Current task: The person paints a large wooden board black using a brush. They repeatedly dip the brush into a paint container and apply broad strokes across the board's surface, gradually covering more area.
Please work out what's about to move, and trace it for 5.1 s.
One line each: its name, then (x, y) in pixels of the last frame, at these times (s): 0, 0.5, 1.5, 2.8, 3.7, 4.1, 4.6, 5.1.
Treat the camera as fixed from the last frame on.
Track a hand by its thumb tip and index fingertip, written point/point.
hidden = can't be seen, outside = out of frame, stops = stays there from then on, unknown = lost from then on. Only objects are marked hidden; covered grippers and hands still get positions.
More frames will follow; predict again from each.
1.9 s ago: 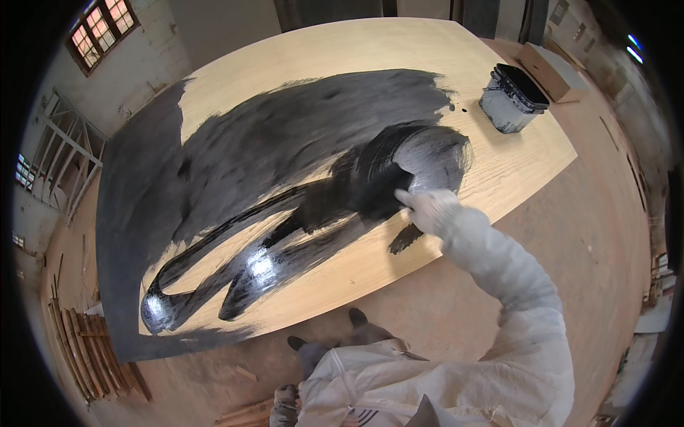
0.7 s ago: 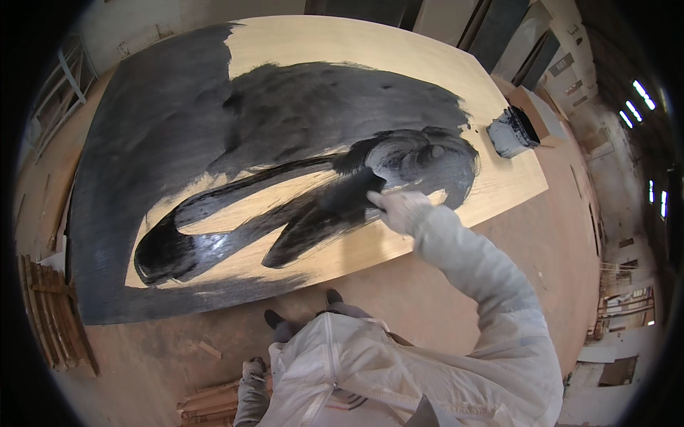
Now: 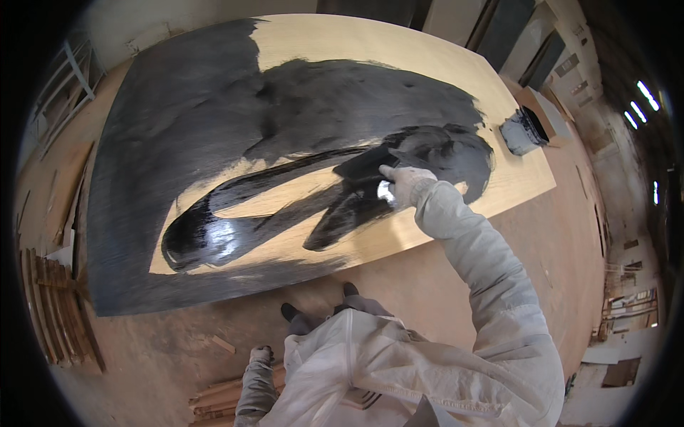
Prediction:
wide black paint brush: (374, 164) (376, 152) (340, 181) (192, 221) (164, 257) (186, 232) (165, 248) (189, 259)
left hand: (266, 343)/(268, 344) (267, 347)/(268, 347) (263, 348)/(266, 347) (268, 349)/(272, 348) (274, 350)/(278, 349) (273, 353)/(276, 351) (298, 349)/(299, 346) (301, 356)/(301, 352)
right hand: (396, 187)/(388, 167) (390, 166)/(379, 151) (353, 201)/(346, 180) (215, 218)/(204, 205) (178, 236)/(173, 236) (189, 200)/(189, 214) (165, 227)/(163, 228) (194, 244)/(191, 231)

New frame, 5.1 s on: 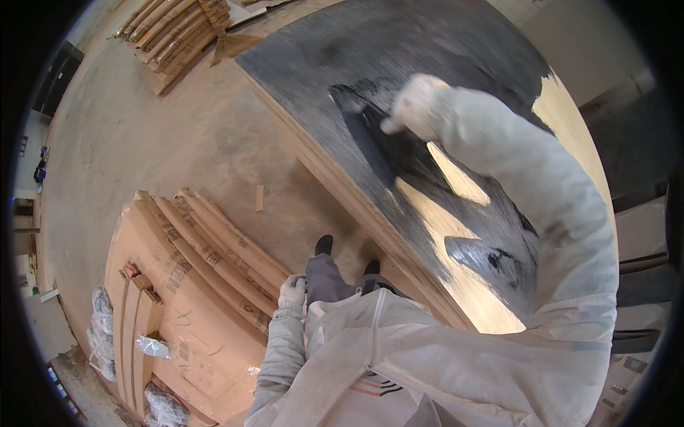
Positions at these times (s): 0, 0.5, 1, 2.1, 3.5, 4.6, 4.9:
wide black paint brush: (374, 130) (419, 187) (428, 179) (429, 223) (370, 145) (445, 186) (447, 188)
left hand: (302, 277)/(305, 275) (308, 275)/(311, 275) (321, 288)/(324, 286) (313, 292)/(316, 289) (340, 183)/(340, 142) (423, 188)/(422, 170) (434, 189)/(430, 169)
right hand: (396, 130)/(401, 121) (440, 187)/(445, 179) (449, 181)/(443, 175) (447, 214)/(450, 202) (350, 165)/(348, 150) (454, 346)/(450, 324) (447, 353)/(443, 341)

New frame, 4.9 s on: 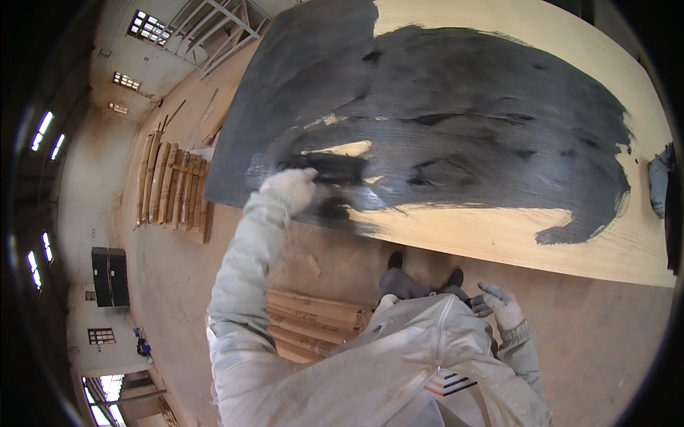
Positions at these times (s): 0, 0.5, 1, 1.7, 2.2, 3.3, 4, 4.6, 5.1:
wide black paint brush: (331, 171) (349, 163) (346, 156) (327, 174) (320, 163) (316, 125) (352, 120) (402, 115) (340, 169)
left hand: (311, 184)/(311, 172) (324, 171)/(324, 159) (326, 165)/(325, 160) (307, 186)/(305, 178) (303, 175)/(305, 165) (299, 129)/(302, 125) (336, 125)/(340, 119) (384, 119)/(380, 118) (322, 181)/(320, 175)
right hand: (486, 296)/(480, 285) (504, 287)/(501, 282) (500, 297)/(497, 298) (507, 295)/(504, 293) (505, 297)/(502, 297) (490, 308)/(491, 302) (489, 322)/(490, 317) (494, 325)/(494, 320) (507, 309)/(508, 308)

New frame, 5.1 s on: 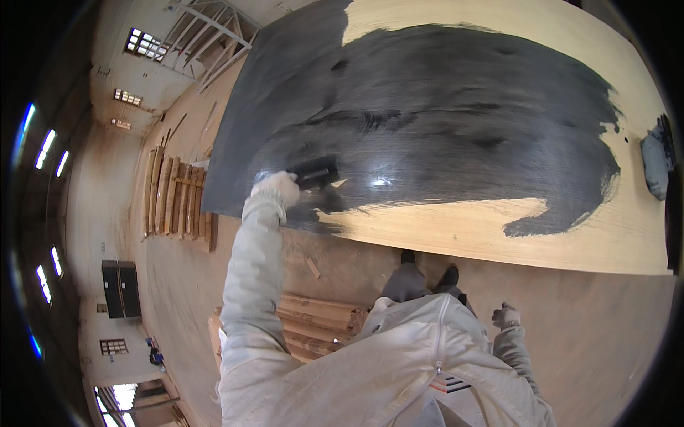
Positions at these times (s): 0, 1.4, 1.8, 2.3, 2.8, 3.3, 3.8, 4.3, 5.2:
wide black paint brush: (312, 174) (297, 160) (314, 197) (320, 203) (331, 225) (353, 225) (362, 220) (368, 213) (503, 194)
left hand: (294, 186)/(295, 180) (277, 174)/(286, 160) (305, 216)/(302, 205) (301, 225)/(300, 213) (309, 250)/(308, 234) (326, 241)/(324, 229) (339, 238)/(335, 231) (363, 234)/(355, 226) (498, 213)/(485, 204)
right hand: (501, 305)/(502, 304) (521, 312)/(525, 303) (542, 287)/(540, 278) (551, 292)/(549, 287) (543, 280)/(545, 279) (540, 279)/(543, 275) (542, 279)/(546, 276) (543, 283)/(544, 279) (549, 288)/(545, 282)

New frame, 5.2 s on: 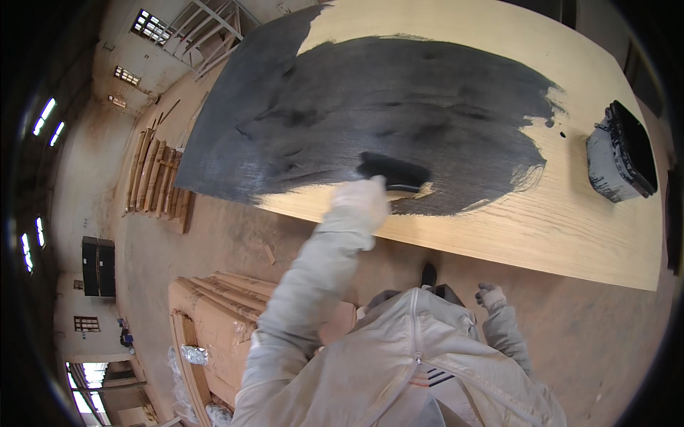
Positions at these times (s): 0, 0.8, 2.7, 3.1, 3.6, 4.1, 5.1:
wide black paint brush: (391, 177) (474, 203) (623, 144) (625, 149) (670, 198) (581, 256) (594, 273)
left hand: (381, 192)/(374, 186) (479, 260)/(477, 238) (526, 244)/(530, 232) (526, 243)/(530, 231) (519, 252)/(528, 240) (382, 309)/(384, 301) (364, 312)/(364, 309)
right hand: (480, 289)/(478, 284) (474, 253)/(483, 225) (631, 141)/(630, 141) (638, 146)/(636, 143) unknown

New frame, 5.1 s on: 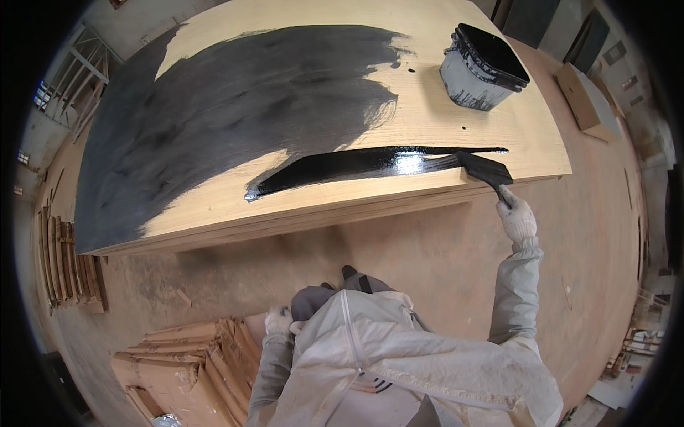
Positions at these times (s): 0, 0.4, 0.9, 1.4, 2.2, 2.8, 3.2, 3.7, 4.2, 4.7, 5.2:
wide black paint brush: (489, 174) (376, 196) (182, 220) (223, 210) (226, 217) (415, 148) (404, 93) (397, 70) (501, 153) (494, 154) (492, 174)
left hand: (286, 311)/(285, 309) (281, 293)/(281, 290) (229, 290)/(229, 286) (238, 295)/(240, 291) (240, 293)/(243, 291) (269, 281)/(270, 279) (300, 312)/(297, 311) (298, 308)/(294, 306) (286, 293)/(287, 294) (278, 288)/(278, 289) (287, 297)/(285, 297)
right hand: (498, 203)/(499, 188) (391, 239)/(393, 214) (195, 262)/(197, 235) (235, 251)/(239, 224) (244, 260)/(247, 234) (429, 176)/(431, 162) (422, 110)/(416, 99) (422, 87)/(411, 78) (511, 171)/(509, 163) (511, 175)/(509, 165) (514, 200)/(510, 190)

